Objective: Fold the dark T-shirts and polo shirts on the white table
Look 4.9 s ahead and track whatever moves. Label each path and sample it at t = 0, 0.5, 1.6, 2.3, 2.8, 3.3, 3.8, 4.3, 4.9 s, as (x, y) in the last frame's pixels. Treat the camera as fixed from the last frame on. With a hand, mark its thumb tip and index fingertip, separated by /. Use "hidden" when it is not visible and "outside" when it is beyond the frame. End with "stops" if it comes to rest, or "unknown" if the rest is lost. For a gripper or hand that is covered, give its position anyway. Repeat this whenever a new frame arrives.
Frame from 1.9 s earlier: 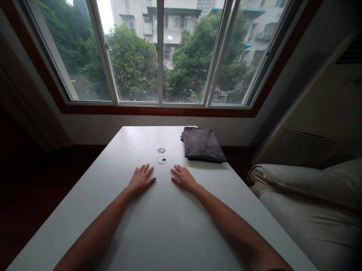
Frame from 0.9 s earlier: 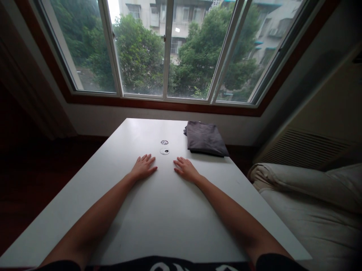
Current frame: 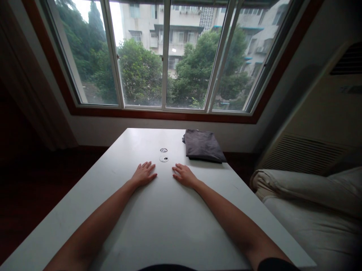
gray trousers: (203, 145) (203, 145) (202, 143) (191, 139) (172, 172) (174, 174) (172, 192) (148, 180) (128, 184)
right hand: (174, 176)/(172, 169) (174, 176)/(173, 169) (199, 146)/(201, 145) (176, 149)/(176, 150) (174, 155)/(173, 156) (184, 156)/(190, 158) (178, 164)/(183, 161) (166, 158)/(168, 157) (191, 146)/(189, 147)

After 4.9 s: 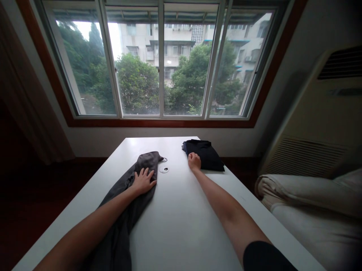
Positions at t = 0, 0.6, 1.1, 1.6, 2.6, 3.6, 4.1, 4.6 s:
gray trousers: (126, 203) (114, 205) (102, 192) stops
black trousers: (205, 155) (202, 154) (186, 158) (172, 189) (154, 224) (144, 239) (157, 235) (104, 189)
left hand: (156, 182)/(155, 174) (135, 171)/(136, 169) (105, 262)/(106, 267) unknown
right hand: (191, 156)/(190, 156) (202, 155)/(201, 156) (179, 170)/(180, 171) (180, 162)/(186, 159) (168, 180)/(170, 175) (181, 157)/(182, 160) (182, 187)/(181, 182) (167, 151)/(168, 148)

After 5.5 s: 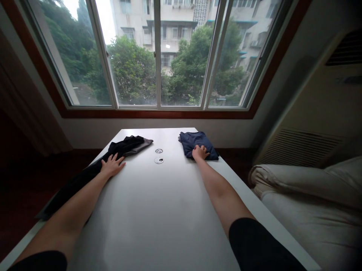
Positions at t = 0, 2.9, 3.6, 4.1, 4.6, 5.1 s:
navy blue trousers: (198, 144) (95, 164) (98, 167) stops
black trousers: hidden (196, 147) (196, 144) (191, 153) (164, 179) (155, 185)
right hand: (194, 150)/(195, 149) (156, 139)/(155, 137) (190, 153)/(192, 152) (175, 163)/(176, 164) (142, 191)/(147, 191) (172, 164)/(175, 164)

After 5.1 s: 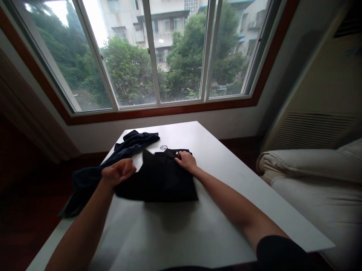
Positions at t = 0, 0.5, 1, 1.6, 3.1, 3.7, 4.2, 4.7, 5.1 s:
black trousers: (161, 178) (164, 206) (174, 198) (176, 197) (104, 154) stops
slate gray trousers: hidden hidden (161, 174) (161, 174) (175, 181) (166, 179) (169, 214) (169, 217) (168, 222)
left hand: (119, 175)/(122, 172) (166, 216)/(167, 201) (165, 222)/(179, 217) (175, 225)/(186, 223) (134, 165)/(135, 161) (147, 168)/(152, 170) (154, 175)/(153, 170) (154, 180)/(160, 165) (172, 207)/(181, 203)
right hand: (176, 159)/(179, 158) (173, 164)/(176, 158) (192, 143)/(194, 145) (197, 156)/(198, 154) (169, 156)/(169, 149) (154, 156)/(155, 157) (160, 168)/(159, 165) (172, 188)/(165, 175) (171, 179)/(171, 178)

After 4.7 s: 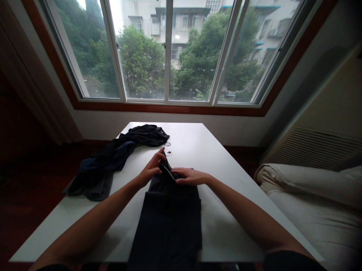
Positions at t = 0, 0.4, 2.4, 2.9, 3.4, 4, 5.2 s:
slate gray trousers: (170, 209) (169, 213) (171, 174) (131, 138) (124, 144) (116, 152) (116, 152)
left hand: (160, 172)/(167, 159) (177, 199)/(186, 197) (136, 180)/(145, 175) (106, 140)/(110, 136) (120, 151)/(120, 144) (164, 166)/(165, 161) (161, 170)/(163, 163)
right hand: (176, 183)/(170, 170) (175, 175)/(175, 174) (212, 162)/(209, 163) (184, 119)/(186, 110) (171, 157)/(169, 156) (175, 167)/(173, 161) (176, 170)/(173, 165)

